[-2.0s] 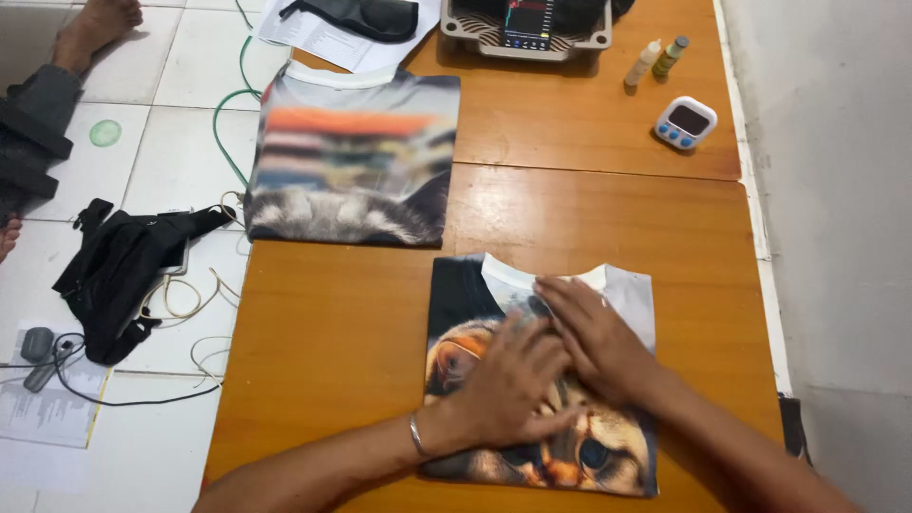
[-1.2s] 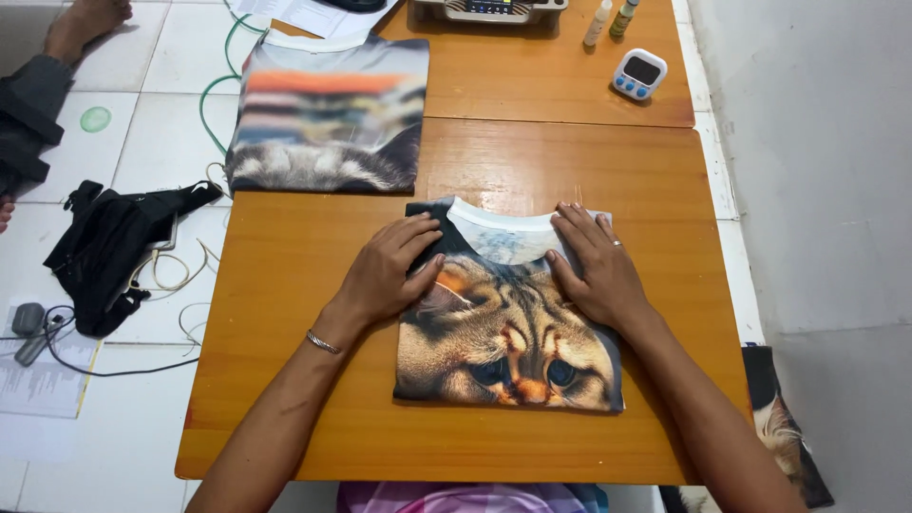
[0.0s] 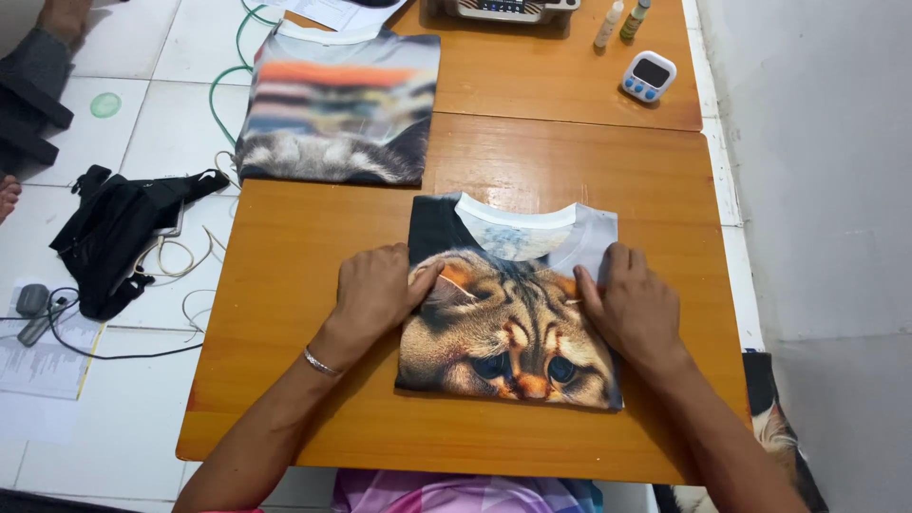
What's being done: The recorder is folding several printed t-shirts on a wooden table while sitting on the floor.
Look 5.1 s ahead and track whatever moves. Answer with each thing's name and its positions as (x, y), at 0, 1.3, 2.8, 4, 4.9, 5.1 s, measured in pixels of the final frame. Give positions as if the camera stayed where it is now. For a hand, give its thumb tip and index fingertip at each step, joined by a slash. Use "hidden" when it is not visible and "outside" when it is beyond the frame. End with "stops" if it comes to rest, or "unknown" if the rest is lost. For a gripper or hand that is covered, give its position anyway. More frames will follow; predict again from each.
tabby kitten print t-shirt: (512, 306) (522, 251) (515, 277) (505, 255) (510, 263) (510, 263)
left hand: (439, 269)/(396, 270) (433, 289)/(427, 299) (421, 320)/(396, 285) (467, 219)/(454, 179) (468, 224)/(466, 200) (482, 242)/(465, 252)
right hand: (577, 271)/(614, 259) (609, 305)/(622, 307) (612, 347)/(629, 325) (463, 182)/(457, 170) (562, 243)/(570, 202) (563, 243)/(574, 202)

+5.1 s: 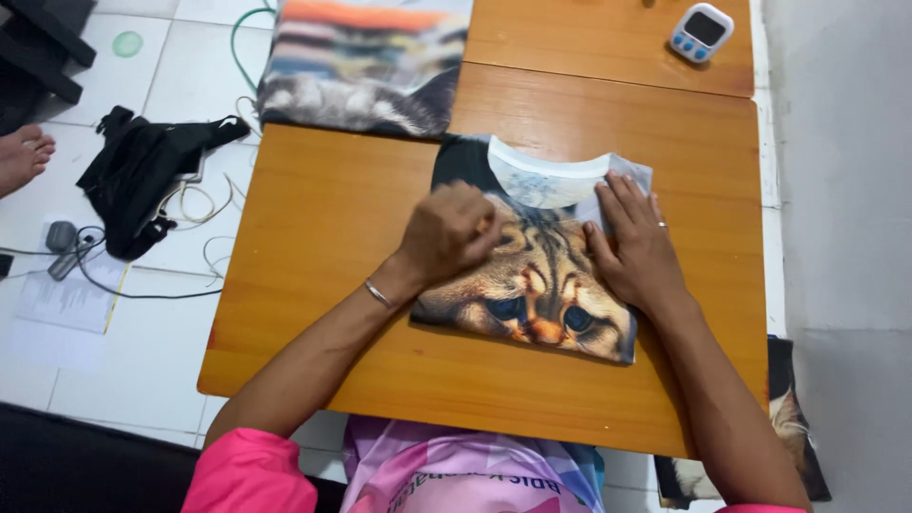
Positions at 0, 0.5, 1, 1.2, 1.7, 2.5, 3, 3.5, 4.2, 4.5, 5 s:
left hand: (502, 220)/(483, 230) (510, 236)/(482, 238) (506, 237)/(482, 240) (506, 238)/(482, 241) (508, 238)/(482, 240) (515, 268)/(514, 196) (517, 268)/(514, 198) (516, 267)/(513, 197) (519, 296)/(523, 213) (522, 295)/(524, 213) (522, 280)/(519, 209)
right hand: (589, 227)/(604, 183) (537, 268)/(548, 212) (536, 269)/(547, 214) (535, 269)/(548, 213) (538, 268)/(551, 213) (534, 266)/(556, 204) (554, 270)/(595, 228) (526, 277)/(531, 221) (535, 268)/(556, 206) (534, 268)/(551, 212) (545, 264)/(593, 213)

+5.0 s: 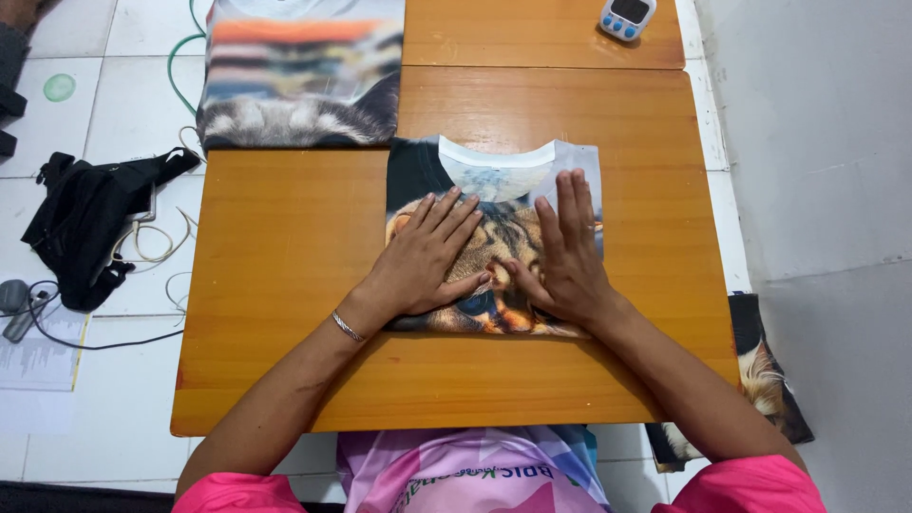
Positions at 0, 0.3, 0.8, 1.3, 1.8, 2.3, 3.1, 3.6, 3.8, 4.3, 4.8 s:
tabby kitten print t-shirt: (493, 238) (493, 238) (493, 238) (493, 238) (495, 241) (411, 170) (276, 54) (278, 51) (476, 89) stops
left hand: (488, 276)/(477, 207) (496, 279)/(486, 204) (486, 279)/(475, 206) (473, 275)/(436, 204) (423, 201)/(396, 170) (321, 109)/(293, 77) (203, 33)/(190, 5) (278, 50)/(251, 13) (351, 98)/(334, 44) (530, 159)/(534, 104) (694, 212)/(708, 187)
right hand: (505, 258)/(541, 202) (493, 271)/(488, 216) (494, 272)/(491, 216) (509, 273)/(517, 213) (564, 205)/(586, 199) (518, 118)/(544, 81) (362, 47)/(373, 17) (341, 93)/(339, 37) (358, 115)/(356, 63) (572, 235)/(563, 227) (719, 335)/(755, 339)

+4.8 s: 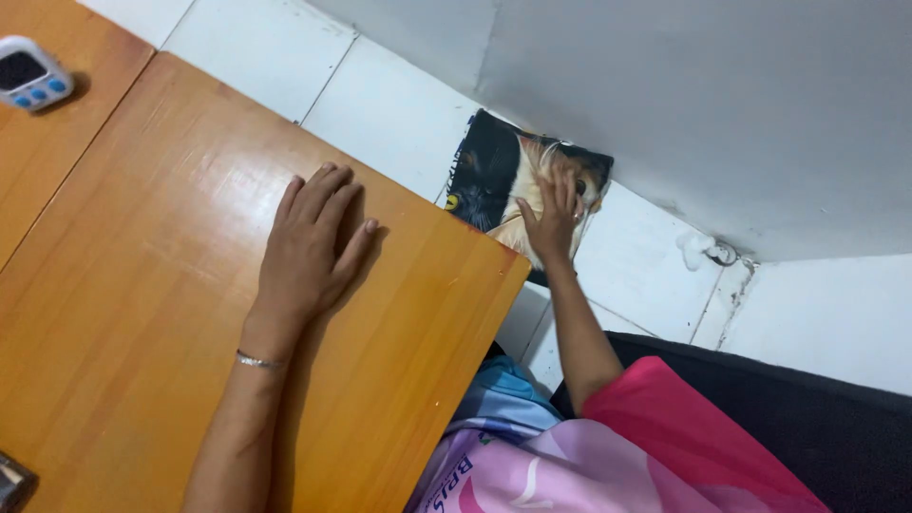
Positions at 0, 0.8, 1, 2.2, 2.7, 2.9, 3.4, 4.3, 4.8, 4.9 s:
black t-shirt with yellow-eyed cat print: (522, 188) (634, 161) (571, 149) (377, 136) (377, 136) (377, 136) (377, 136) hidden hidden hidden
white Pupuk Indonesia t-shirt: hidden (521, 193) (521, 193) (567, 148) (447, 151) stops
white and orange Beras Bulog t-shirt: hidden hidden hidden (502, 140) (502, 140) (554, 185) (683, 123) outside outside outside
left hand: (371, 224)/(355, 184) (381, 213)/(369, 179) (381, 218)/(369, 183) (377, 214)/(364, 179) (375, 213)/(362, 179) (375, 212)/(363, 178) (381, 217)/(368, 178) outside outside outside
right hand: (518, 199)/(538, 175) (720, 139)/(711, 130) (621, 135)/(601, 115) (608, 108)/(618, 116) (486, 200)/(501, 155) (537, 224)/(535, 199) (772, 107)/(774, 67) (523, 493)/(428, 477) (317, 434)/(305, 360) (344, 448)/(328, 370)

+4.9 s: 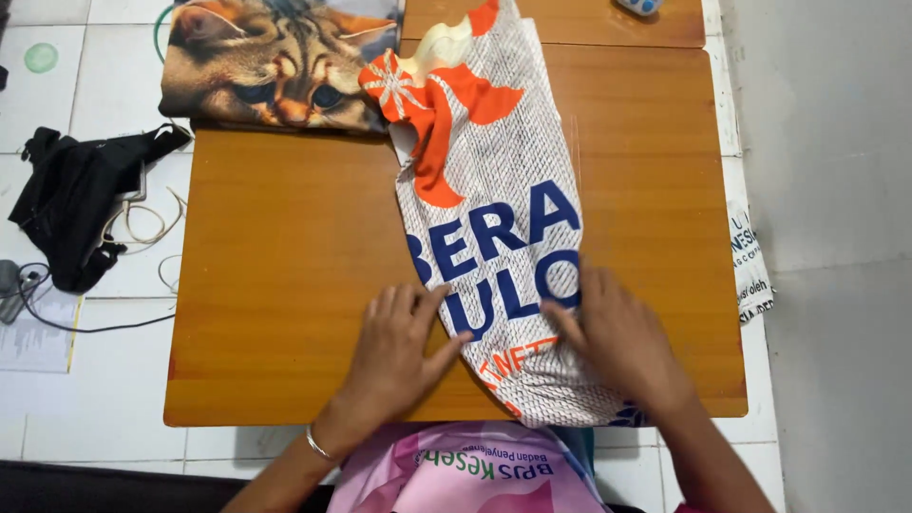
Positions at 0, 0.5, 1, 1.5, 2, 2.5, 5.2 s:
white and orange Beras Bulog t-shirt: (492, 242) (483, 274) (468, 290) (468, 282) (456, 262) (461, 303) (476, 290)
left hand: (465, 336)/(441, 286) (456, 395)/(476, 353) (422, 187)/(383, 165) (496, 136)/(471, 84) (382, 70)/outside (439, 164)/(472, 102) (440, 180)/(501, 72)
right hand: (546, 310)/(583, 264) (527, 342)/(559, 277) (556, 227)/(578, 201) (518, 121)/(490, 132) (686, 136)/(747, 36) (621, 207)/(668, 4) outside

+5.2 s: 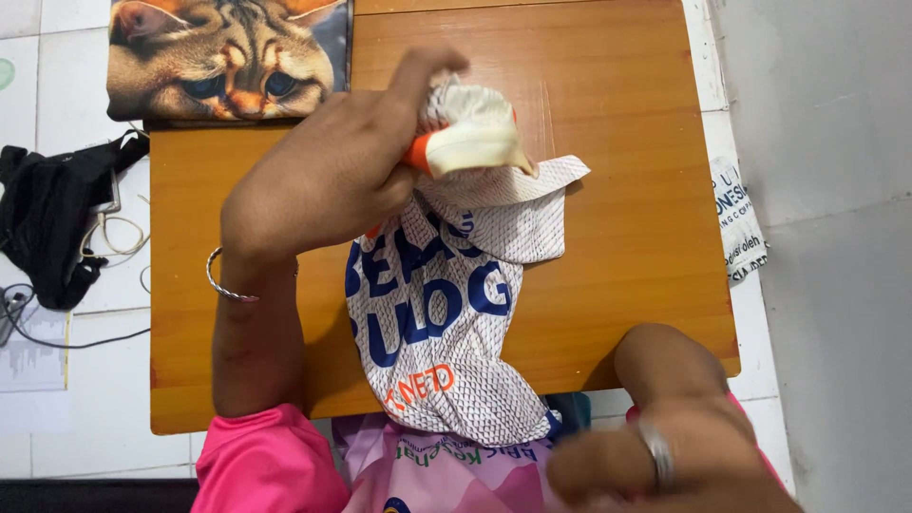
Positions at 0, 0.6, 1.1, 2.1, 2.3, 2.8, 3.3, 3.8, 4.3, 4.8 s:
white and orange Beras Bulog t-shirt: (442, 271) (433, 267) (447, 229) (474, 223) (477, 223) (477, 223) (483, 228) (483, 224) (490, 230) (484, 226)
left hand: (398, 161)/(447, 42) (361, 187)/(398, 95) (196, 109)/(273, 28) (271, 71)/(230, 18) (304, 74)/(273, 14) (446, 370)/(411, 369) (470, 300)/(498, 298) (399, 295)/(425, 292) (333, 321)/(333, 293) (306, 319)/(323, 309)
right hand: outside (527, 152)/(512, 131) (605, 141)/(589, 100) (720, 51)/(723, 6) (705, 39)/outside (548, 333)/(566, 329) (492, 329)/(526, 262) (553, 260)/(550, 239) (698, 224)/(692, 210) (617, 306)/(628, 303)

